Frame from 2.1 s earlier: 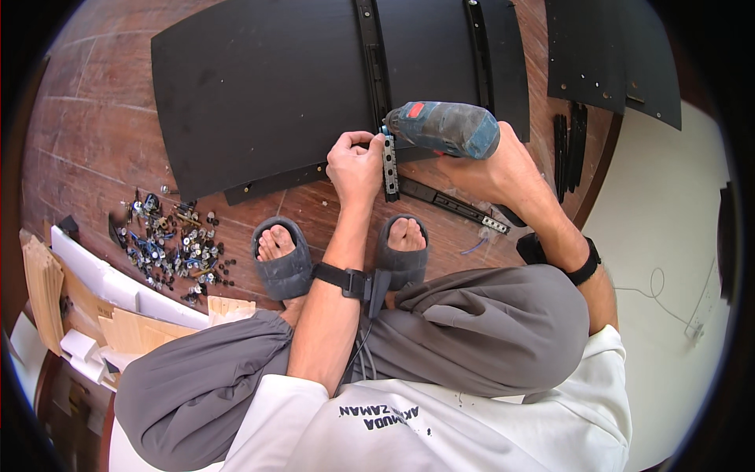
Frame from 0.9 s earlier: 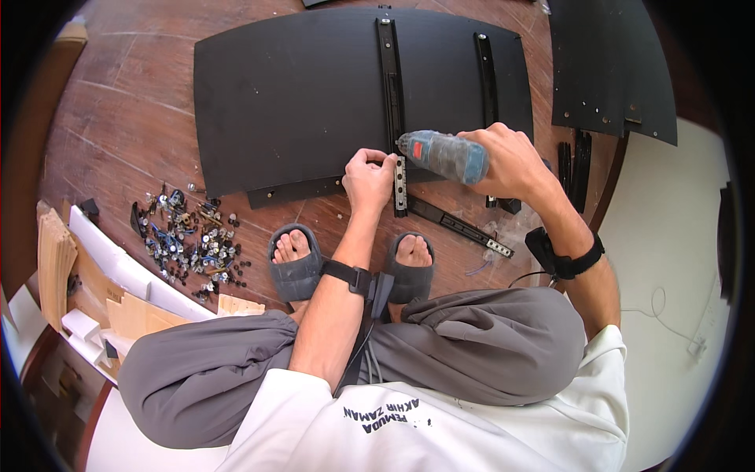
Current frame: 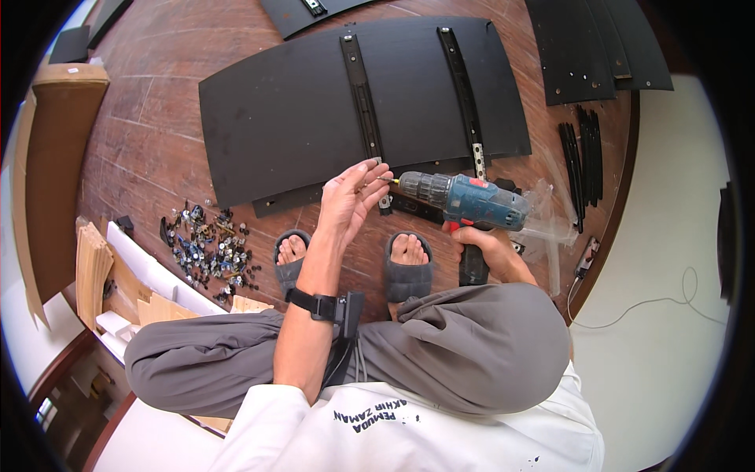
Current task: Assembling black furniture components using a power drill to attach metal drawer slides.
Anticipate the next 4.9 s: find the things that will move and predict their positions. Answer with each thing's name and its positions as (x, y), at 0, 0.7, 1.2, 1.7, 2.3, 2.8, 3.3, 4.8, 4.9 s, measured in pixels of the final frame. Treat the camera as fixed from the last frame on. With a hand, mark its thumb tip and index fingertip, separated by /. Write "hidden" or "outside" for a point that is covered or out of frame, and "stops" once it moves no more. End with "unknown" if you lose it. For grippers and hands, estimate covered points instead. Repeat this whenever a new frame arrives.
blue cordless power drill: (474, 205) (480, 212) (482, 198) (572, 169) (673, 183) (536, 179) (644, 280) (650, 331) (638, 307)
black metal drawer slide: (427, 211) (427, 211) (427, 211) (427, 211) (427, 211) (427, 211) (427, 211) (259, 145) (234, 159)
small screw: (381, 179) (387, 177) (393, 162) (504, 104) (485, 62) (452, 8) (651, 99) (700, 256) (643, 182)
left hand: (365, 167)/(375, 163) (375, 168)/(380, 161) (379, 145)/(390, 150) (26, 241)/(38, 257) (204, 217)/(208, 215) (221, 206)/(236, 211) (293, 176)/(294, 152) (238, 144)/(241, 129) (230, 160)/(238, 146)
right hand: (455, 233)/(448, 222) (458, 238)/(449, 232) (468, 230)/(455, 220) (564, 204)/(545, 190) (653, 232)/(635, 195) (519, 243)/(506, 218) (631, 320)/(620, 289) (616, 369)/(609, 350) (602, 348)/(590, 323)

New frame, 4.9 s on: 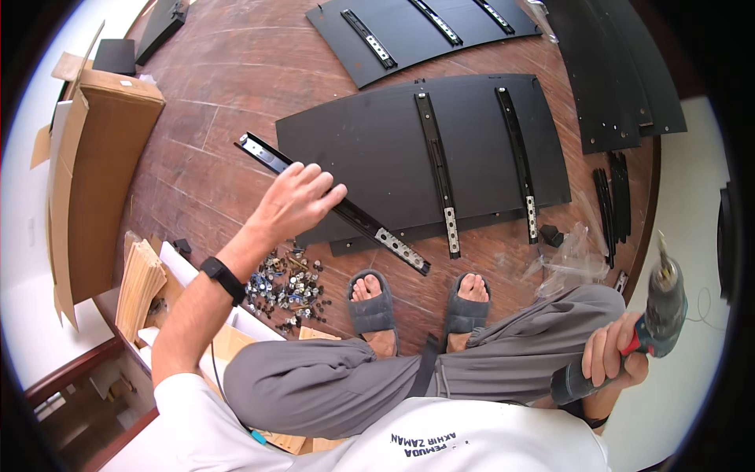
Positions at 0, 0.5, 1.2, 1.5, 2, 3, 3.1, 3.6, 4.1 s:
blue cordless power drill: (655, 327) (537, 224) (413, 130) (388, 114) (378, 110) (365, 113) (362, 114) (342, 104) (340, 104)
black metal drawer slide: (334, 203) (348, 198) (355, 187) stops
small screw: (661, 236) (417, 164) (334, 125) (326, 126) (328, 128) hidden hidden hidden hidden
left hand: (325, 202)/(334, 190) (349, 198)/(354, 195) (361, 185)/(343, 186) stops
right hand: (630, 359)/(622, 342) (517, 266)/(500, 253) (393, 157)/(394, 163) (370, 140)/(380, 145) (368, 139)/(377, 143) (361, 135)/(369, 137) (359, 134)/(367, 134) (352, 130)/(366, 135) (353, 129)/(365, 137)

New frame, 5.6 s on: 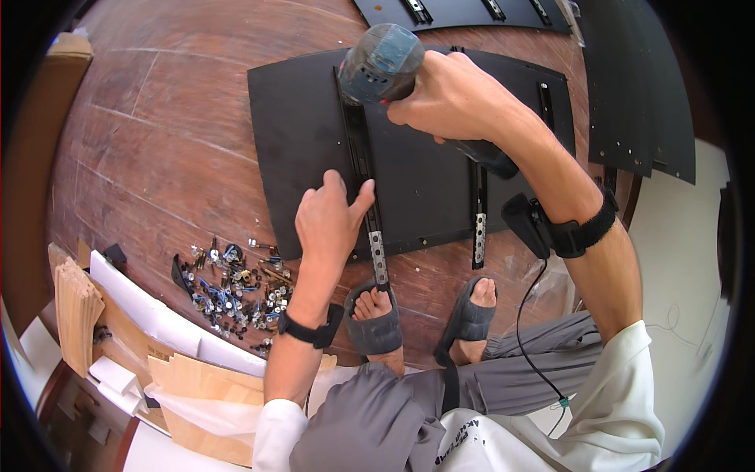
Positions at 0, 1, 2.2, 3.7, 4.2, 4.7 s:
blue cordless power drill: (386, 67) (516, 196) (484, 219) (443, 298) (444, 291) (438, 279)
small screw: hidden hidden hidden (343, 260) (375, 226) (372, 217)
left hand: (368, 189)/(339, 199) (372, 225)/(345, 236) (378, 224)/(350, 231) (326, 245)/(339, 232) (383, 241)/(352, 249) (385, 234)/(354, 243)
right hand: (406, 108)/(420, 116) (493, 245)/(491, 228) (459, 260)/(459, 250) (422, 331)/(420, 317) (434, 315)/(437, 306) (430, 305)/(435, 296)

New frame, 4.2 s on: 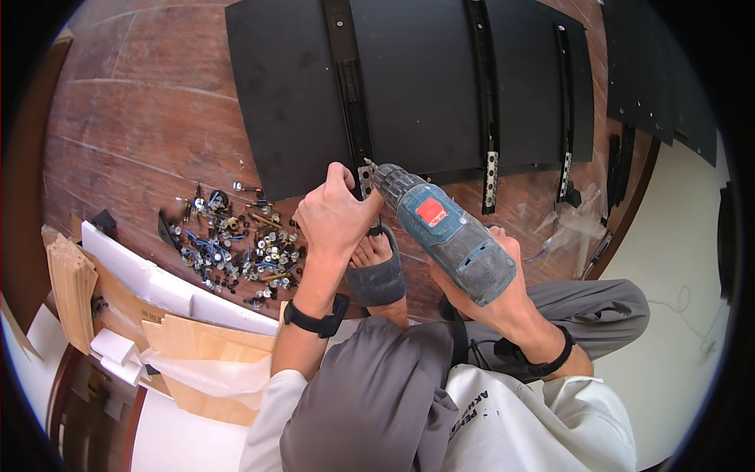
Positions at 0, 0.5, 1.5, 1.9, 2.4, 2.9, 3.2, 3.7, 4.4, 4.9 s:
blue cordless power drill: (448, 236) (430, 213) (379, 201) (373, 192) (368, 189) (365, 189) (373, 176) (418, 235) (654, 293) (549, 244)
black furniture panel: (431, 83) (431, 83) (420, 84) (421, 84) (421, 85) (423, 88) (429, 81) (436, 75) (460, 80) (450, 75)
small screw: (367, 160) (364, 152) (361, 151) (361, 151) (360, 150) (360, 151) (358, 146) (366, 151) hidden hidden
left hand: (379, 180)/(345, 190) (381, 173)/(347, 183) (269, 135)/(269, 146) (271, 135)/(265, 148) (271, 134)/(266, 150) (272, 135)/(266, 150) (270, 131)/(267, 143) (270, 138)/(268, 143) (264, 156)/(264, 159) (267, 189)/(260, 190)
right hand: (436, 264)/(441, 254) (432, 253)/(438, 242) (435, 264)/(442, 232) (434, 264)/(443, 229) (428, 264)/(443, 227) (427, 264)/(449, 218) (441, 246)/(445, 195) (449, 242)/(463, 203) (618, 289)/(635, 275) (525, 254)/(534, 246)

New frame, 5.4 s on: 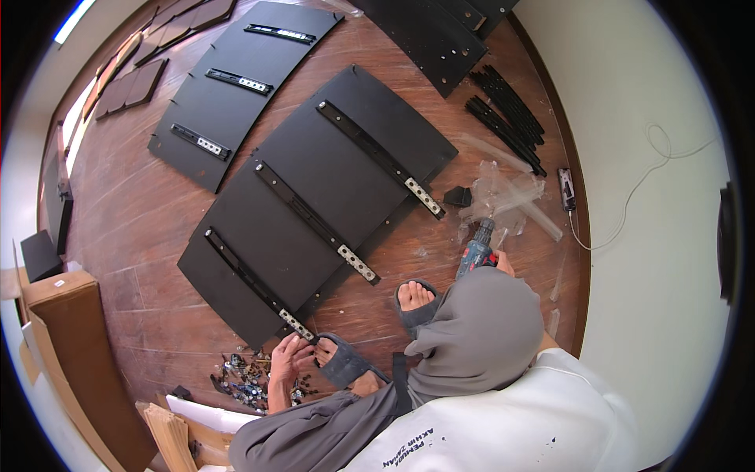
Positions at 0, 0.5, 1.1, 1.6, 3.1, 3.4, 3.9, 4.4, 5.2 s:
black metal drawer slide: (256, 287) (254, 285) (254, 284) (245, 272) (235, 265) (238, 267) (238, 267) (239, 266) (243, 270)
black metal drawer slide: (315, 222) (315, 222) (315, 222) (315, 222) (300, 205) stops
black metal drawer slide: (381, 157) (381, 157) (381, 157) (381, 157) (381, 157) (381, 157) (366, 143) stops
left hand: (293, 338)/(299, 334) (300, 333)/(305, 328) (320, 339)/(312, 336) (297, 317)/(289, 333) (287, 303)/(273, 303) (289, 305)/(276, 306) (287, 307)/(274, 307) (287, 307)/(273, 309) (233, 320)/(236, 320)
right hand: (480, 267)/(493, 250) (493, 213)/(499, 205) (439, 150)/(445, 141) (439, 153)/(446, 146) (363, 252)/(344, 236) (382, 240)/(370, 218) (423, 202)/(413, 183) (409, 187)/(404, 155) (400, 128)/(408, 130)

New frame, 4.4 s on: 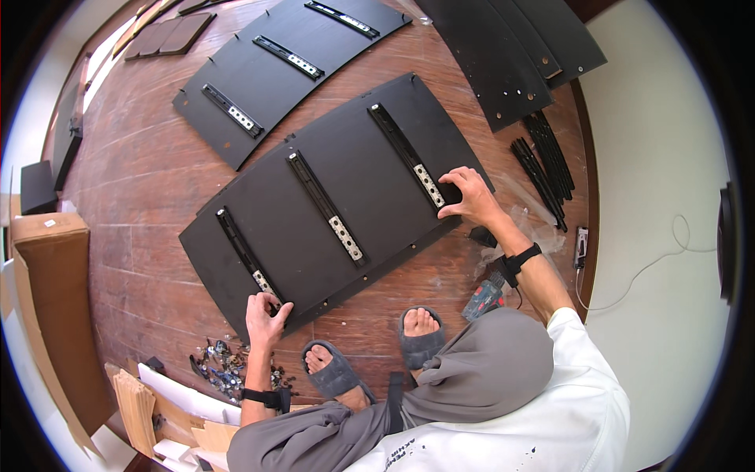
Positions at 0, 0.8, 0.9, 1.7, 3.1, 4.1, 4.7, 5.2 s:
left hand: (288, 306)/(272, 305) (225, 306)/(228, 305) (226, 303)/(228, 303) (222, 308)/(231, 307) (225, 306)/(227, 309) (222, 295)/(229, 293) (233, 312)/(237, 312) (237, 316)/(238, 315)
right hand: (440, 214)/(442, 181) (443, 151)/(448, 154) (441, 149)/(444, 154) (452, 156)/(452, 162) (434, 140)/(437, 145) (434, 129)/(439, 144) (464, 168)/(466, 173) (462, 172)/(462, 178)

